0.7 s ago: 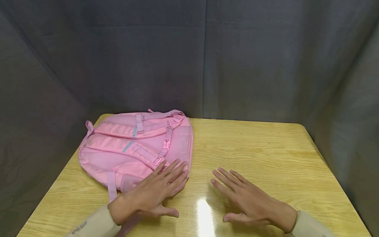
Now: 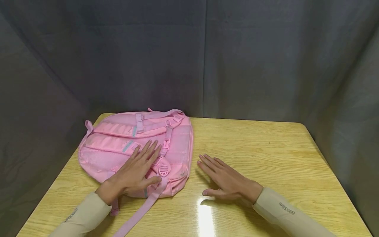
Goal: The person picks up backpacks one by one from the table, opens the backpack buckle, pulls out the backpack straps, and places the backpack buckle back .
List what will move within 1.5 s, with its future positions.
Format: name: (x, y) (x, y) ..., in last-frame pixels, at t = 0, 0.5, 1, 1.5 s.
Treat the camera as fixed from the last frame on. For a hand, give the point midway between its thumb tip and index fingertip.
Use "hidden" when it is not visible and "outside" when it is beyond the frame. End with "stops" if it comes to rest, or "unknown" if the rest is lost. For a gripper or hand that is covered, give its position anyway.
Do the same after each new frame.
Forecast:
left hand: (164, 159) (131, 139) (113, 139) (113, 139)
right hand: (201, 173) (193, 164) (186, 161) (182, 162)

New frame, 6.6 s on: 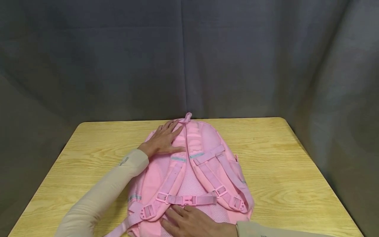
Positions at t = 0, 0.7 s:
left hand: (185, 136) (184, 147)
right hand: (166, 223) (181, 215)

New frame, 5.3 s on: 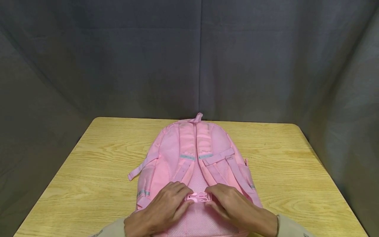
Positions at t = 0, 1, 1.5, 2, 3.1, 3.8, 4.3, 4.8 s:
left hand: (195, 193) (199, 202) (199, 187) (201, 189) (203, 191) stops

